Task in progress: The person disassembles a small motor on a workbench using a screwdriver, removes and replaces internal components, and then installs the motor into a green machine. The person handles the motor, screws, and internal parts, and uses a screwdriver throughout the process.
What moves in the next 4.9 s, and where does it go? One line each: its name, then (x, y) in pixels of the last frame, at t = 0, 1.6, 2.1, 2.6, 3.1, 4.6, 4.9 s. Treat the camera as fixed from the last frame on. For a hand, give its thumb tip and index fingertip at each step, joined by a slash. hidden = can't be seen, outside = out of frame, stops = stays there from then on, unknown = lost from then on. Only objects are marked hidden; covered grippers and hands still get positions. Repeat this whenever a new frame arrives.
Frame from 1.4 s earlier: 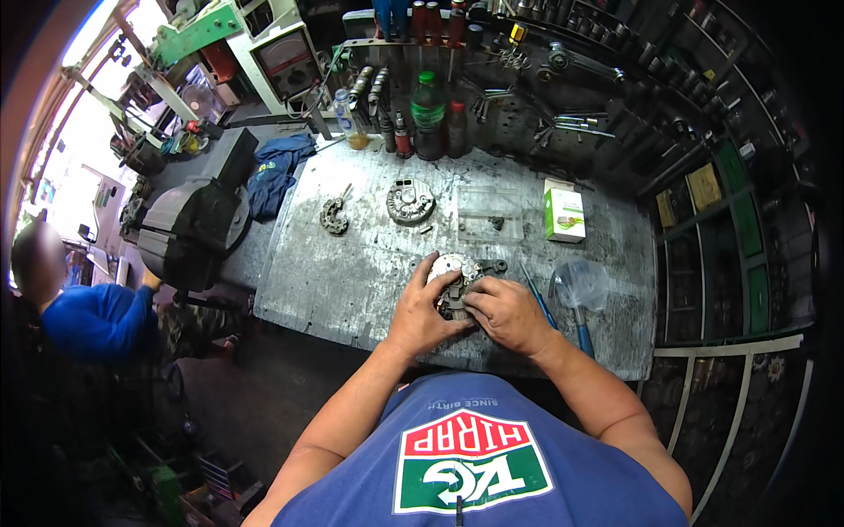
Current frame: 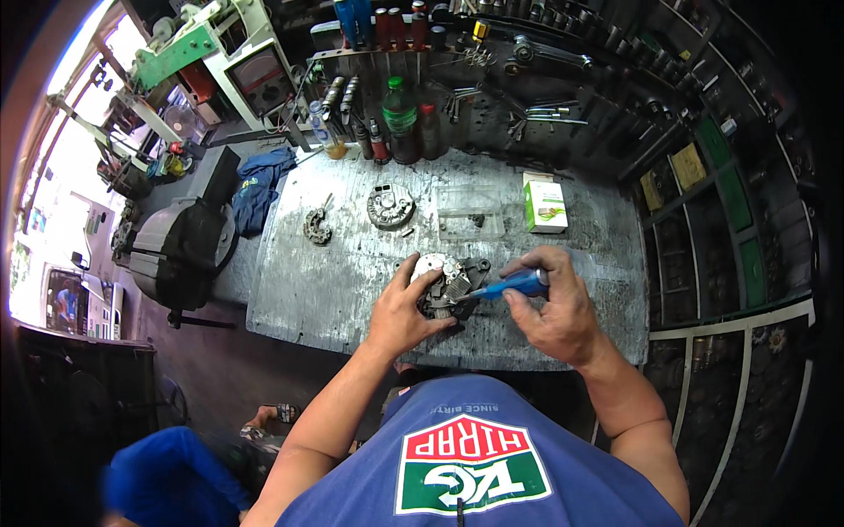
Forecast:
blue-handled screwdriver: (505, 287) (463, 305) (460, 283) (464, 286) (457, 305) stops
right hand: (510, 298)/(521, 262) (472, 317)/(456, 291) (456, 297)/(465, 263) (484, 291)/(489, 269) (446, 313)/(449, 282) (464, 313)/(455, 277) (452, 305)/(464, 277)

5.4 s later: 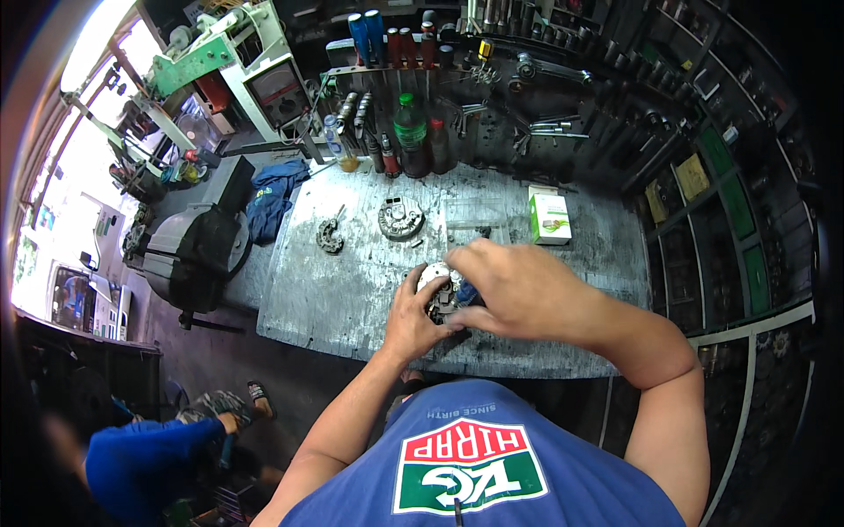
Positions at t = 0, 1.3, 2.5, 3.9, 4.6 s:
blue-handled screwdriver: (466, 294) (462, 297) (564, 264) (562, 310) (572, 316)
left hand: (456, 327)/(445, 277) (456, 324)/(444, 277) (440, 309)/(424, 266) (462, 240)/(458, 236) (419, 224)/(416, 218)
right hand: (464, 307)/(468, 283) (471, 307)/(467, 276) (564, 264)/(576, 247) (562, 325)/(572, 309) (571, 328)/(583, 317)

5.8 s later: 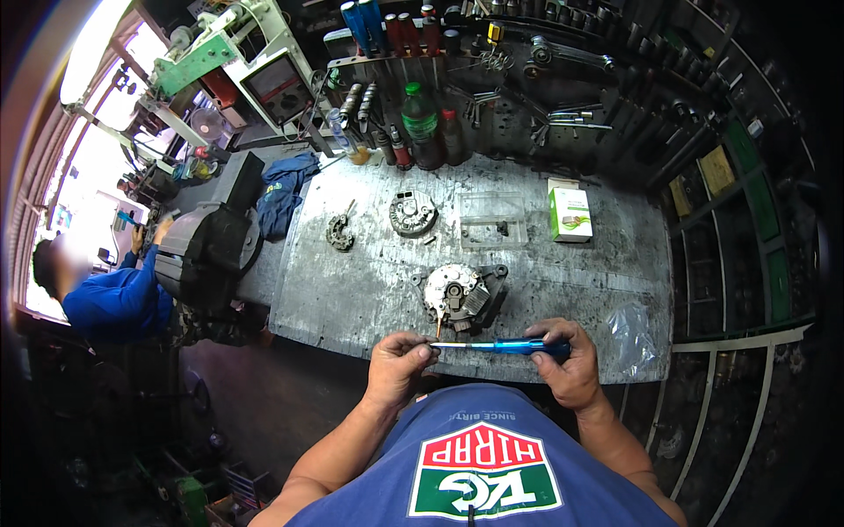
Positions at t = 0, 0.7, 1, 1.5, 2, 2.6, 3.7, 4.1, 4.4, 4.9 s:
blue-handled screwdriver: (510, 347) (538, 290) (519, 293) (492, 279) (483, 280) (494, 287) (486, 300) (472, 303) (486, 290) (465, 302)
small metal screw: (430, 345) (457, 284) (466, 290) hidden hidden hidden hidden hidden hidden hidden
left hand: (423, 347)/(419, 338) (453, 291)/(456, 279) (463, 298)/(464, 287) (474, 309)/(465, 284) (480, 317)/(446, 257) (485, 319)/(459, 269) (486, 314)/(458, 258) stops
right hand: (534, 353)/(545, 336) (557, 296)/(575, 275) (523, 299)/(537, 274) (487, 285)/(493, 256) (491, 288)/(487, 260) (504, 298)/(504, 271) (495, 316)/(493, 291) (494, 323)/(480, 306) (503, 299)/(495, 275) (485, 324)/(477, 303)

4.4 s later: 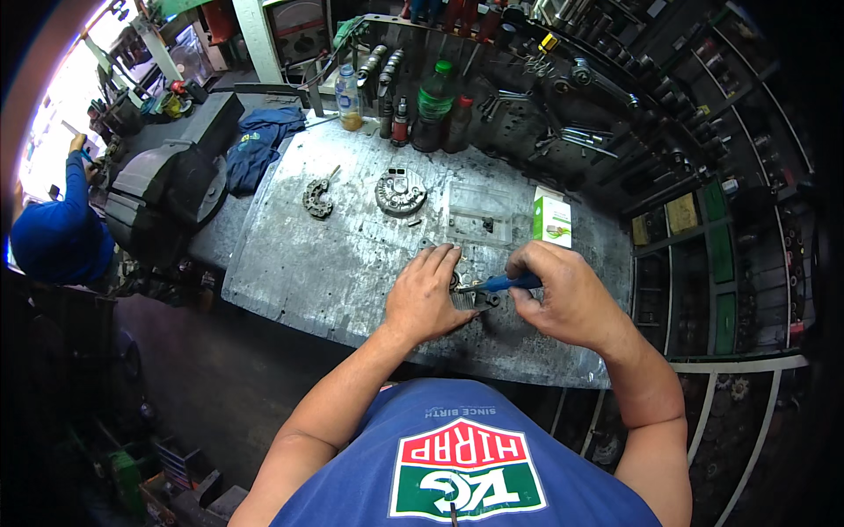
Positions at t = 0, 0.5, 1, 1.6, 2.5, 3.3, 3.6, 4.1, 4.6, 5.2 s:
blue-handled screwdriver: (500, 283) (481, 293) (487, 296) (488, 296) (497, 297) (514, 299) (501, 294) (496, 294) (498, 297) (518, 301)
left hand: (471, 309)/(453, 247) (470, 309)/(455, 247) (471, 309)/(457, 247) (471, 310)/(456, 247) (450, 317)/(448, 280) (447, 315)/(437, 282) (447, 313)/(441, 280) (447, 315)/(442, 280) (446, 313)/(442, 281) (449, 298)/(447, 277)
right hand: (515, 295)/(512, 271) (497, 317)/(495, 296) (499, 316)/(503, 297) (499, 323)/(509, 304) (513, 318)/(521, 299) (527, 318)/(537, 295) (509, 312)/(520, 295) (505, 310)/(514, 293) (506, 311)/(518, 293) (529, 321)/(541, 298)

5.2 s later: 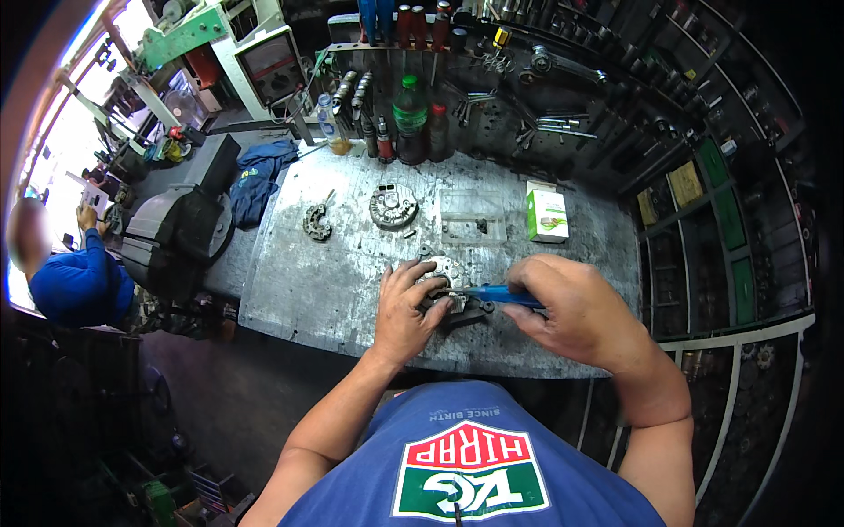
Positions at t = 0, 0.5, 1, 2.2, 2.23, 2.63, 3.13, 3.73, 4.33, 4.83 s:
blue-handled screwdriver: (496, 294) (519, 304) (520, 328) (526, 348) (525, 348) (525, 342) (526, 347) (519, 326) (526, 329) (515, 292)
small metal screw: hidden (442, 301) (446, 322) (440, 351) (439, 351) (439, 345) (439, 350) (434, 321) (440, 326) (447, 295)
left hand: (445, 301)/(440, 281) (444, 307)/(439, 296) (447, 328)/(446, 316) (437, 356)/(435, 344) (437, 357)/(435, 345) (436, 351)/(432, 340) (438, 354)/(439, 346) (437, 327)/(439, 316) (438, 332)/(443, 320) (441, 302)/(441, 291)
right hand: (510, 313)/(518, 289) (537, 319)/(546, 294) (538, 344)/(544, 323) (543, 352)/(557, 335) (542, 353)/(556, 335) (544, 347)/(558, 330) (544, 355)/(558, 336) (547, 322)/(557, 312) (539, 336)/(561, 317) (521, 302)/(533, 282)

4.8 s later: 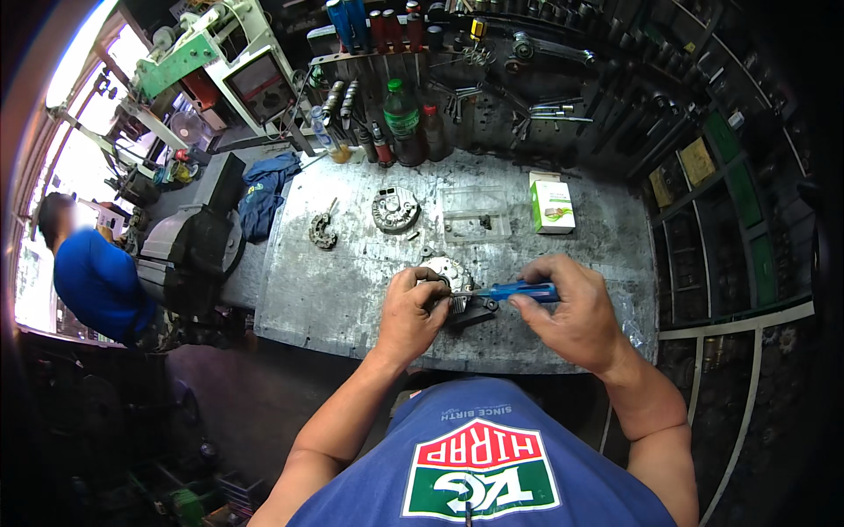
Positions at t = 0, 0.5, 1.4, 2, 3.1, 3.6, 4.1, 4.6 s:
blue-handled screwdriver: (509, 291) (478, 292) (471, 286) (456, 291) (464, 287) (467, 279) (444, 276) (451, 284)
left hand: (444, 302)/(443, 291) (455, 310)/(446, 290) (461, 313)/(444, 279) (465, 319)/(443, 259) (464, 318)/(442, 260) (465, 317)/(439, 260) (456, 317)/(434, 261) (452, 319)/(429, 259)
right hand: (516, 300)/(527, 280) (480, 303)/(485, 282) (478, 296)/(486, 271) (467, 306)/(474, 279) (477, 300)/(486, 273) (475, 299)/(487, 272) (437, 295)/(451, 266) (440, 298)/(454, 267)

